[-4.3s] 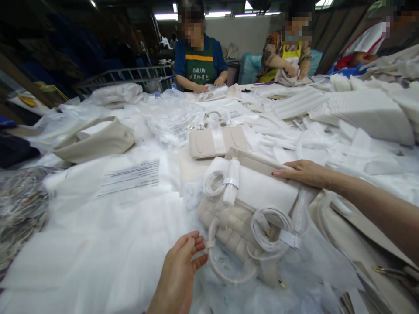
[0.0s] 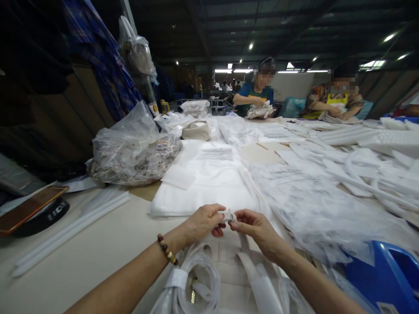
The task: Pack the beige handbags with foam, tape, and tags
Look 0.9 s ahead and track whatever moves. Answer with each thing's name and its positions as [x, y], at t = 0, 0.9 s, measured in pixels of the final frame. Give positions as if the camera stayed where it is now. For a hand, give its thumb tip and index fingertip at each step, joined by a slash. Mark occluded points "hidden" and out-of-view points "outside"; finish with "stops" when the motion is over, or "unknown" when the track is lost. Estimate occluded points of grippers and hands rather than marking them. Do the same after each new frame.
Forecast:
beige handbag with foam and coiled straps: [226, 283] [224, 294]
left hand: [227, 217]/[230, 213] [214, 232]/[211, 233]

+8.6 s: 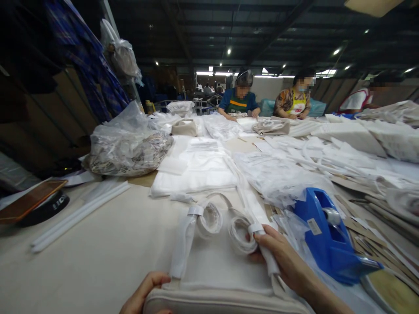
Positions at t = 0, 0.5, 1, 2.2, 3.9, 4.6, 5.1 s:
beige handbag with foam and coiled straps: [219, 275] [220, 271] [217, 273] [221, 280] [208, 231] [199, 218] [196, 218]

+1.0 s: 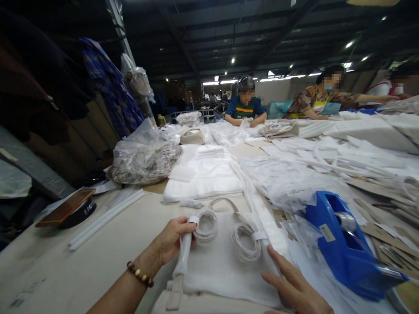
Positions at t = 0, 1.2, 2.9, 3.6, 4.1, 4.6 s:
beige handbag with foam and coiled straps: [223, 275] [228, 283] [214, 234] [206, 222] [203, 222] [210, 234]
left hand: [204, 224]/[200, 224] [186, 288]/[182, 263] [201, 217]/[192, 212] unknown
right hand: [269, 306]/[263, 272] [271, 296]/[270, 262] [206, 214]/[197, 206] [202, 209]/[195, 210] [199, 213]/[194, 211] [197, 219]/[197, 216]

